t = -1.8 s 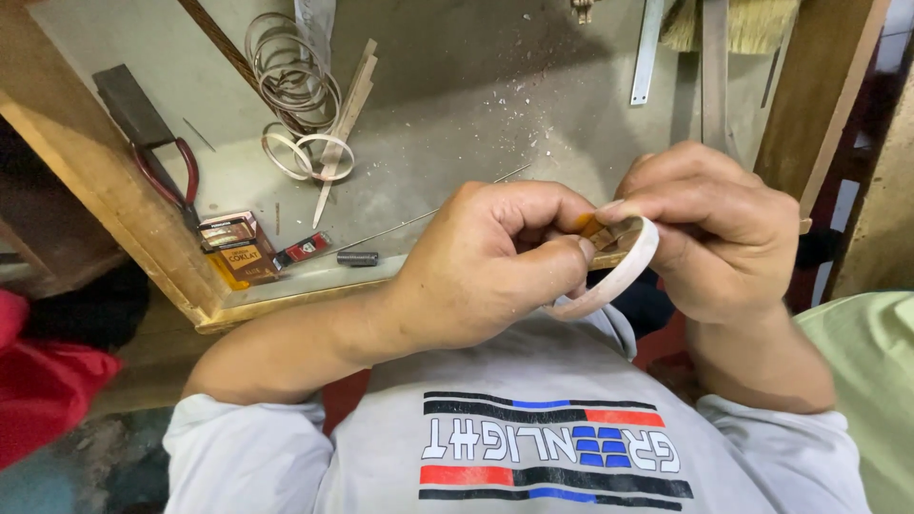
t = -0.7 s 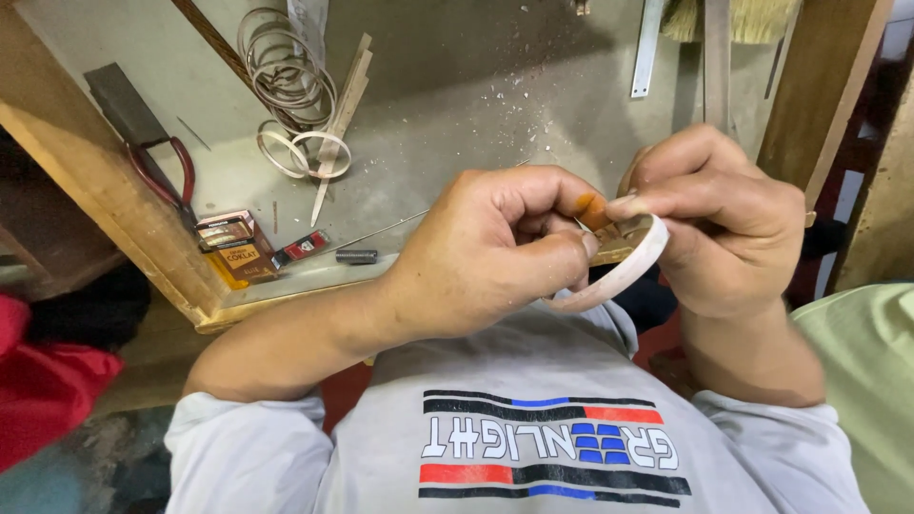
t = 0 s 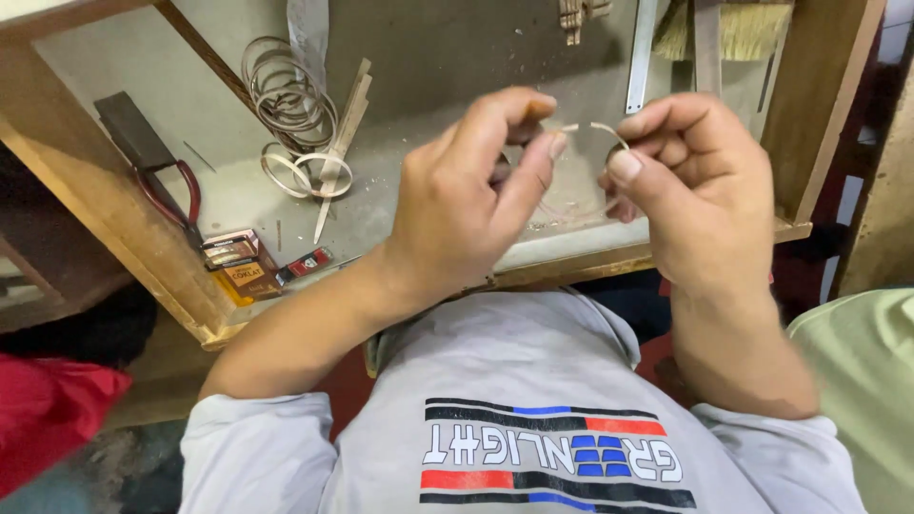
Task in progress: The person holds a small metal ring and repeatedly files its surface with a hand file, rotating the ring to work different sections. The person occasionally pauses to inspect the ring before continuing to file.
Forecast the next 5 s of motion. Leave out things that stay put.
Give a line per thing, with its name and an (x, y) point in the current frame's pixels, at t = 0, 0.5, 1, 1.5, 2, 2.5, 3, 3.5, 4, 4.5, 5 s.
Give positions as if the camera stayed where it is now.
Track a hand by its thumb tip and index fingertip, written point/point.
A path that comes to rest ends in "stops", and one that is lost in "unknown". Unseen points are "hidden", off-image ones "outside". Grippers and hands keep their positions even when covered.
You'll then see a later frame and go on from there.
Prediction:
flat metal bangle ring: (574, 174) (578, 19) (564, 29) (549, 34) (543, 26) (541, 18) (568, 39) (560, 43) (555, 37) (552, 33) (553, 30)
large dark flat hand file: (707, 60) (707, 60) (746, 90) (584, 69) (581, 40) (582, 29) (688, 30) outside (593, 34) (588, 27) (586, 21)
left hand: (551, 141)/(546, 109) (548, 45)/(545, 30) (552, 44)/(549, 34) (546, 46)/(548, 42) (542, 56)/(547, 39) (546, 68)/(550, 54) (545, 60)/(546, 58) (548, 40)/(534, 30) (552, 50)/(546, 41) (546, 52)/(554, 42) (543, 56)/(554, 47)
right hand: (614, 160)/(629, 134) (640, 69)/(656, 38) (687, 225)/(725, 163) (562, 205)/(596, 149) (567, 203)/(594, 152) (571, 185)/(599, 131) (625, 147)/(683, 73) (608, 11)/(604, 10) (567, 187)/(610, 130) (569, 184)/(607, 124) (573, 161)/(617, 99)

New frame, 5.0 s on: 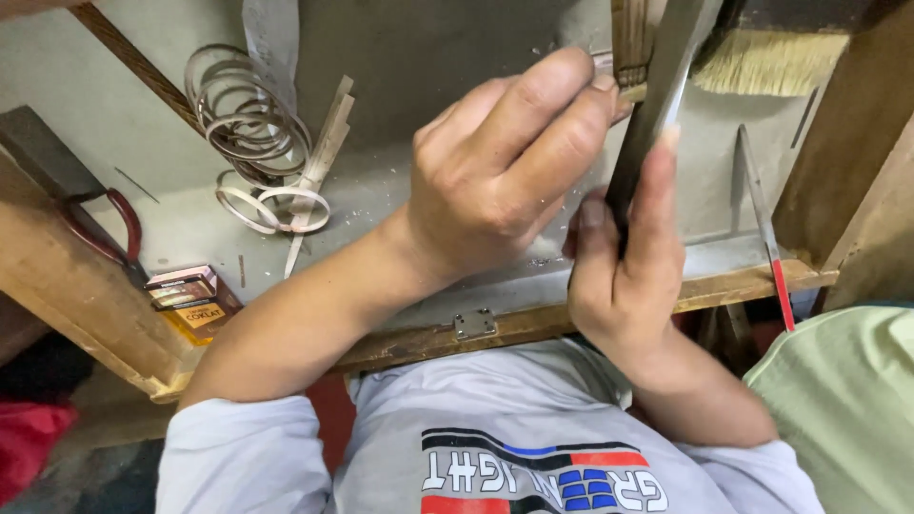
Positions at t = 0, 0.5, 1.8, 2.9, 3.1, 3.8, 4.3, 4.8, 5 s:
flat metal bangle ring: (610, 83) (612, 84) (612, 86) (614, 83) (617, 82) (650, 175) (631, 249) (645, 294) (630, 311)
large dark flat hand file: (661, 79) (658, 77) (663, 62) (650, 83) (662, 48) (867, 139) (856, 163) (878, 161) (800, 158)
left hand: (597, 120)/(606, 102) (607, 119)/(605, 99) (597, 125)/(605, 98) (604, 118)/(602, 100) (591, 114)/(603, 93) (599, 144)/(589, 144) (601, 237)/(601, 248) (630, 318)/(636, 294) (616, 330)/(625, 319)
right hand: (596, 212)/(665, 155) (596, 218)/(666, 159) (603, 206)/(667, 149) (587, 236)/(643, 186) (600, 193)/(668, 125) (699, 233)/(712, 182) (696, 253)/(685, 220) (670, 298)/(682, 271) (655, 306)/(660, 292)

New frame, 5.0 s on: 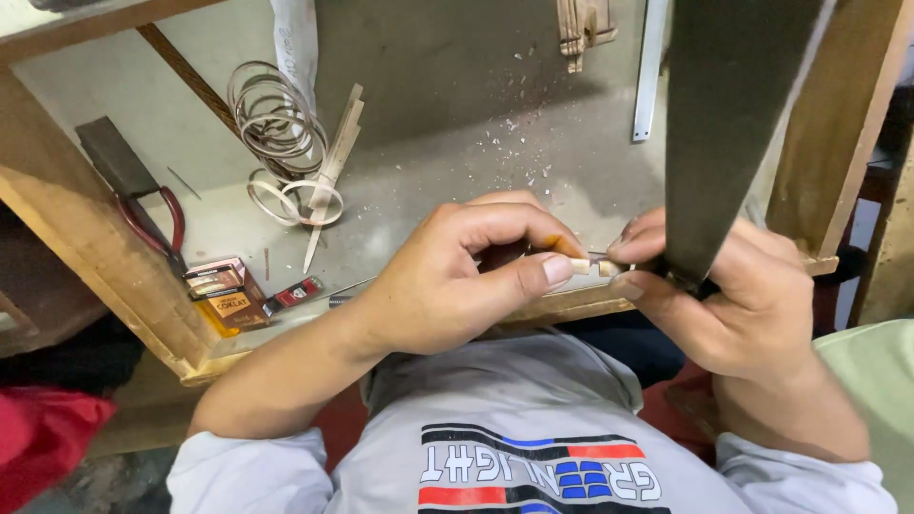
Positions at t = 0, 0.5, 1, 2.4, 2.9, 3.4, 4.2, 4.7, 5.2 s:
flat metal bangle ring: (593, 264) (588, 282) (588, 285) (580, 269) (582, 269) (569, 205) (583, 258) (595, 292) (608, 315)
large dark flat hand file: (731, 121) (751, 138) (770, 141) (562, 181) (557, 170) (823, 154) (791, 136) (786, 136) (805, 199)
left hand: (570, 269)/(582, 265) (569, 281)/(586, 280) (574, 287)/(590, 286) (561, 276)/(575, 273) (563, 279)/(575, 272) (566, 256)/(568, 241) (551, 225)/(573, 215) (570, 292)/(608, 293) (577, 299)/(600, 315)
right hand: (622, 267)/(625, 253) (608, 285)/(620, 282) (607, 296)/(620, 282) (612, 268)/(601, 264) (613, 266)/(602, 261) (608, 252)/(642, 216) (687, 235)/(647, 189) (631, 253)/(605, 228) (626, 265)/(619, 250)

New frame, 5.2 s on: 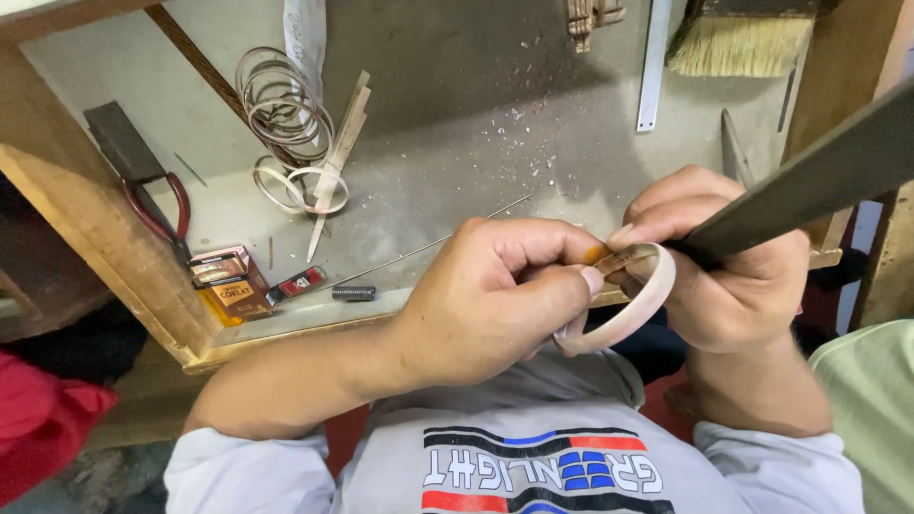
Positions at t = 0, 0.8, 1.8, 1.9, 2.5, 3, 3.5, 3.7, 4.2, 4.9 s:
flat metal bangle ring: (617, 297) (618, 289) (566, 38) (565, 40) (560, 37) (561, 32) (560, 32) (558, 33) (562, 34) (571, 45)
large dark flat hand file: (814, 178) (801, 177) (628, 40) (608, 64) (609, 83) (613, 67) (612, 50) (613, 20) (614, 36) (607, 97)
left hand: (587, 280)/(609, 296) (586, 267)/(602, 286) (561, 58)/(553, 45) (564, 57)/(556, 44) (560, 63)/(556, 57) (558, 68)/(557, 55) (552, 77)/(556, 53) (553, 72)/(555, 50) (557, 74)/(557, 53) (562, 67)/(558, 52)
right hand: (635, 248)/(627, 234) (630, 241)/(627, 225) (585, 197)/(644, 124) (573, 220)/(618, 156) (571, 241)/(608, 179) (576, 224)/(612, 160) (574, 203)/(618, 129) (580, 168)/(622, 84) (578, 190)/(621, 111) (596, 253)/(620, 187)

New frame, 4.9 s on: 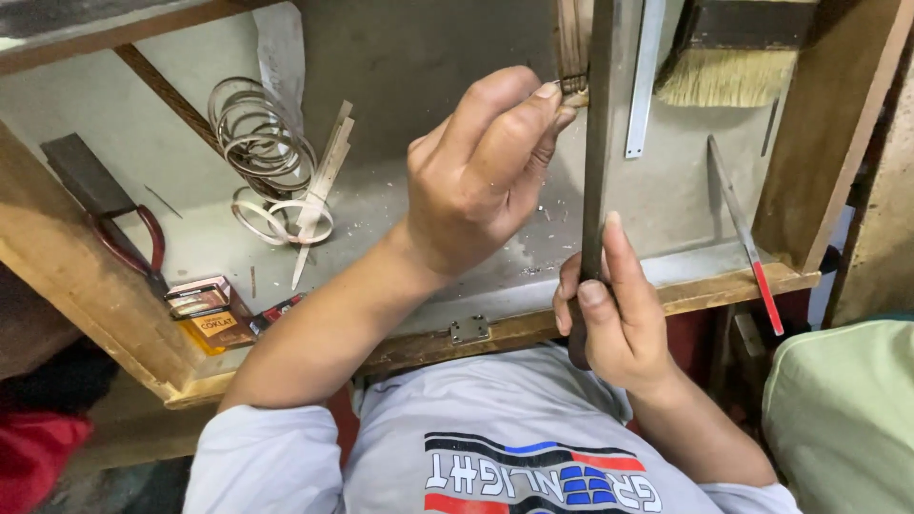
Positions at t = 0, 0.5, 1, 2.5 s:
large dark flat hand file: (600, 136) (608, 98) (610, 86) (604, 117)
right hand: (589, 289)/(615, 227) (592, 225)/(623, 152) (593, 209)/(627, 133) (589, 233)/(615, 159)

